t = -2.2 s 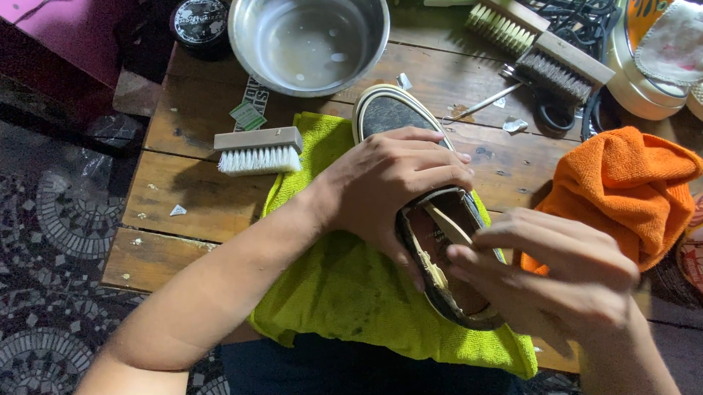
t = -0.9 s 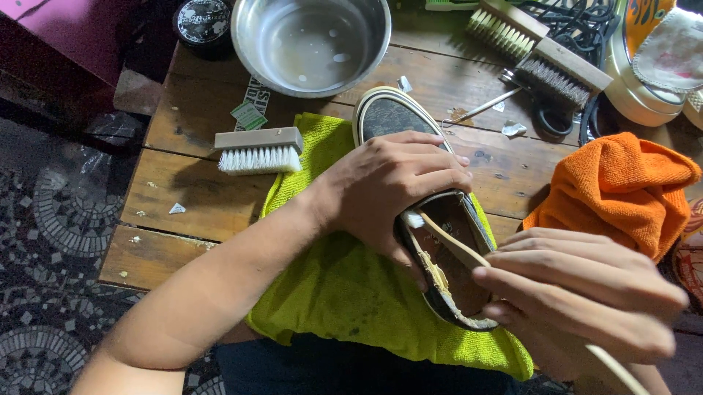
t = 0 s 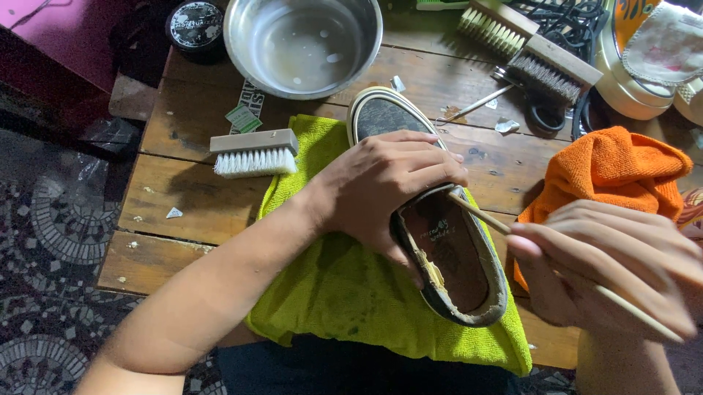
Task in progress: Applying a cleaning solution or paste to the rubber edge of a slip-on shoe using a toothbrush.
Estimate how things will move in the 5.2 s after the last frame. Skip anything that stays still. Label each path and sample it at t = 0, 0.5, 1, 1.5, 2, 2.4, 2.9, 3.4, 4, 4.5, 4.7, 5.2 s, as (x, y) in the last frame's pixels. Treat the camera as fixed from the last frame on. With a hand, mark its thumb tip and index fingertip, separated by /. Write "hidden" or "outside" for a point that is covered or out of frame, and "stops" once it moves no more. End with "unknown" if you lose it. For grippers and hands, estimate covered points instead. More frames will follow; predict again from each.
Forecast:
wooden toothbrush: (555, 259) (574, 242) (550, 225) (580, 225) (579, 132) (401, 55) (379, 73) (374, 81) (384, 87) (402, 100) (377, 151) (379, 162)
dark slip-on shoe: (428, 204) (428, 205) (429, 205) (431, 204) (425, 205) (415, 208) (408, 208) stops
left hand: (427, 281)/(466, 186) (429, 283)/(464, 182) (428, 286)/(465, 185) (432, 279)/(470, 181) (433, 262)/(450, 178) (443, 250)/(451, 192) (440, 252)/(449, 200) (440, 260)/(450, 210) (442, 318)/(458, 260) (442, 323)/(467, 265) (441, 345)/(461, 285) (435, 342)/(446, 288)
right hand: (513, 230)/(518, 233) (510, 217)/(517, 218) (494, 200)/(503, 206) (549, 202)/(549, 213) (680, 135)/(622, 126) (399, 62)/(391, 55) (361, 82)/(356, 73) (361, 88)/(351, 85) (366, 89)/(356, 84) (386, 96)/(390, 101) (374, 163)/(365, 159) (377, 178)/(362, 170)

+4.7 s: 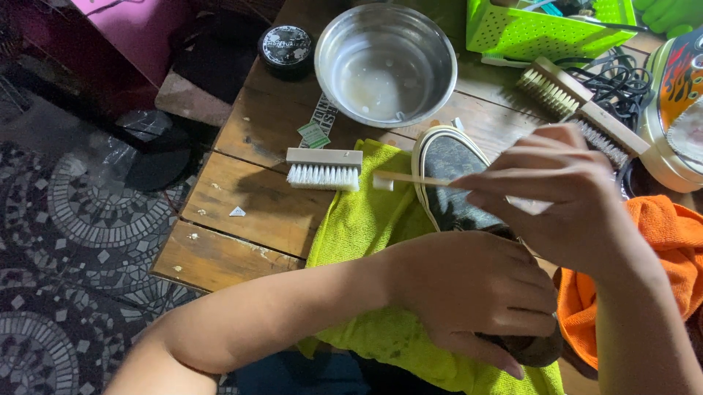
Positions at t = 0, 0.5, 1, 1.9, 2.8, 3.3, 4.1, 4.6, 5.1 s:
wooden toothbrush: (467, 185) (467, 196) (616, 208) (532, 308) (569, 310) (553, 296) (539, 311) (549, 309) (576, 316)
dark slip-on shoe: (484, 242) (486, 241) (510, 240) (497, 241) stops
left hand: (525, 377)/(536, 323) (526, 373)/(522, 323) (501, 208)/(488, 222) (516, 208)/(519, 209) (517, 205)/(518, 209) stops
right hand: (462, 196)/(454, 192) (463, 210)/(448, 201) outside/(698, 221) (512, 305)/(509, 296) (558, 308)/(527, 291) (527, 287)/(516, 286) (513, 311)/(509, 299) (529, 299)/(515, 300) (567, 312)/(547, 302)

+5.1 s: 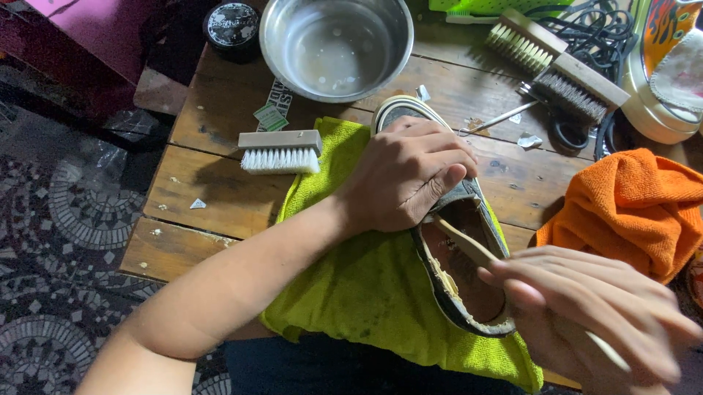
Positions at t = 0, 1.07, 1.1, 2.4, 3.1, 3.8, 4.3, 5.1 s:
wooden toothbrush: (522, 285) (529, 244) (537, 253) (488, 280) (492, 313) (495, 270) (501, 274) (511, 287)
right hand: (511, 281)/(495, 273) (508, 228)/(491, 233) (526, 230)/(506, 236) (459, 271)/(457, 268) (472, 329)/(464, 309) (471, 259)/(459, 262) (476, 265)/(466, 262) (485, 289)/(475, 281)

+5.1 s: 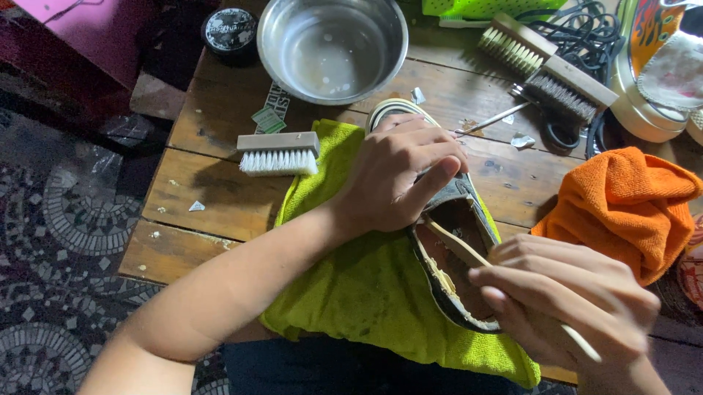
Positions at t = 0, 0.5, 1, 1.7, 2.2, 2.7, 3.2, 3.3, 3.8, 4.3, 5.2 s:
wooden toothbrush: (505, 281) (512, 281) (497, 272) (496, 280) (538, 290) (448, 312) (565, 246) (555, 249) (509, 281) (552, 273) (553, 249)
left hand: (455, 163)/(463, 176) (456, 162)/(462, 177) (456, 162)/(461, 175) (455, 163)/(463, 177) (453, 164)/(460, 178) (447, 163)/(463, 177) (458, 210)/(400, 198) (451, 207)/(405, 201) (442, 186)/(412, 195) (444, 185)/(413, 195) (446, 187)/(418, 198)
right hand: (481, 284)/(471, 276) (489, 280)/(475, 272) (468, 271)/(454, 258) (465, 274)/(462, 269) (518, 306)/(483, 280) (440, 346)/(428, 306) (636, 238)/(579, 253) (569, 228)/(536, 248) (508, 263)/(484, 272) (568, 248)/(531, 256) (566, 241)/(528, 246)

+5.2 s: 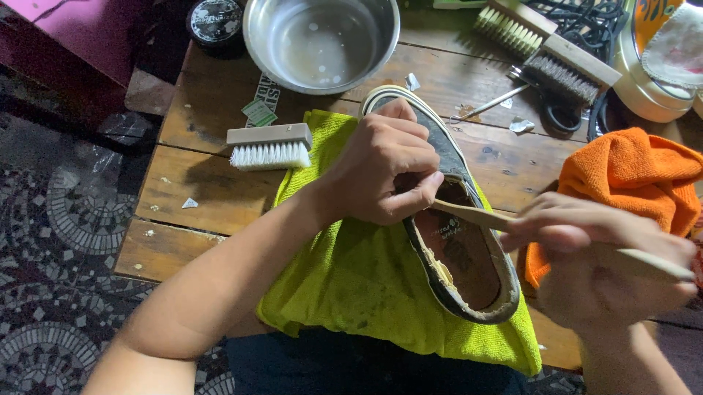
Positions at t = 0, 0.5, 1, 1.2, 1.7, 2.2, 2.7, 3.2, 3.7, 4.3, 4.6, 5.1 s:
wooden toothbrush: (549, 237) (508, 241) (526, 250) (534, 258) (529, 274) (551, 244) (522, 249) (560, 232) (545, 226) (537, 237) (544, 225) (523, 219)
left hand: (438, 176)/(410, 188) (441, 174)/(411, 186) (443, 177)/(415, 188) (441, 175)/(415, 186) (440, 177)/(412, 187) (439, 175)/(413, 186) (437, 177)/(413, 187) (435, 175)/(407, 188) (397, 195)/(419, 205) (418, 167)/(439, 179) (427, 169)/(448, 179) (429, 172)/(439, 182)
right hand: (561, 229)/(524, 235) (479, 230)/(466, 230) (500, 243)/(479, 249) (511, 250)/(486, 254) (522, 274)/(491, 264) (614, 245)/(549, 260) (509, 246)/(487, 253) (580, 249)/(539, 228) (601, 191)/(565, 226) (552, 196)/(516, 242) (587, 205)/(545, 214) (535, 186)/(512, 209)

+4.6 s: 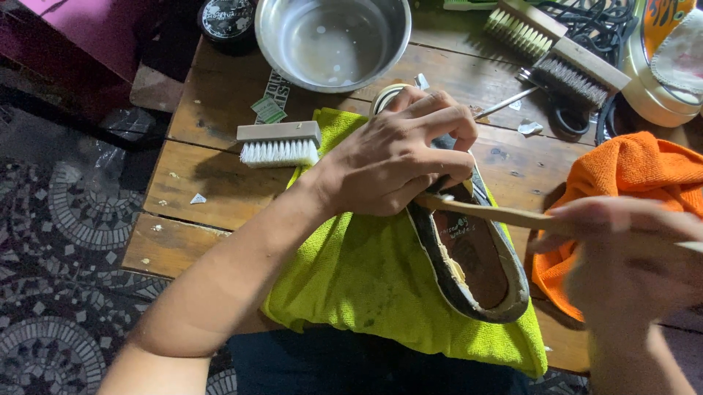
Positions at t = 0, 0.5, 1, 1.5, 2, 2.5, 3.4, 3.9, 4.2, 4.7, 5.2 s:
wooden toothbrush: (555, 225) (536, 218) (533, 210) (547, 201) (546, 199) (543, 195) (563, 198) (558, 205) (552, 204) (558, 198) (548, 192)
left hand: (439, 168)/(460, 178) (441, 171)/(451, 181) (449, 167)/(460, 175) (453, 164)/(455, 175) (448, 167)/(464, 174) (446, 167)/(460, 176) (437, 170)/(456, 176) (431, 170)/(461, 175) (442, 165)/(459, 180) (434, 171)/(457, 178) (435, 170)/(451, 182)
right hand: (599, 205)/(556, 214) (548, 185)/(524, 208) (540, 181)/(525, 198) (569, 156)/(545, 195) (566, 151)/(533, 201) (561, 161)/(542, 194) (615, 154)/(587, 193) (592, 170)/(557, 192) (583, 161)/(554, 197) (587, 155)/(564, 191) (576, 151)/(547, 180)

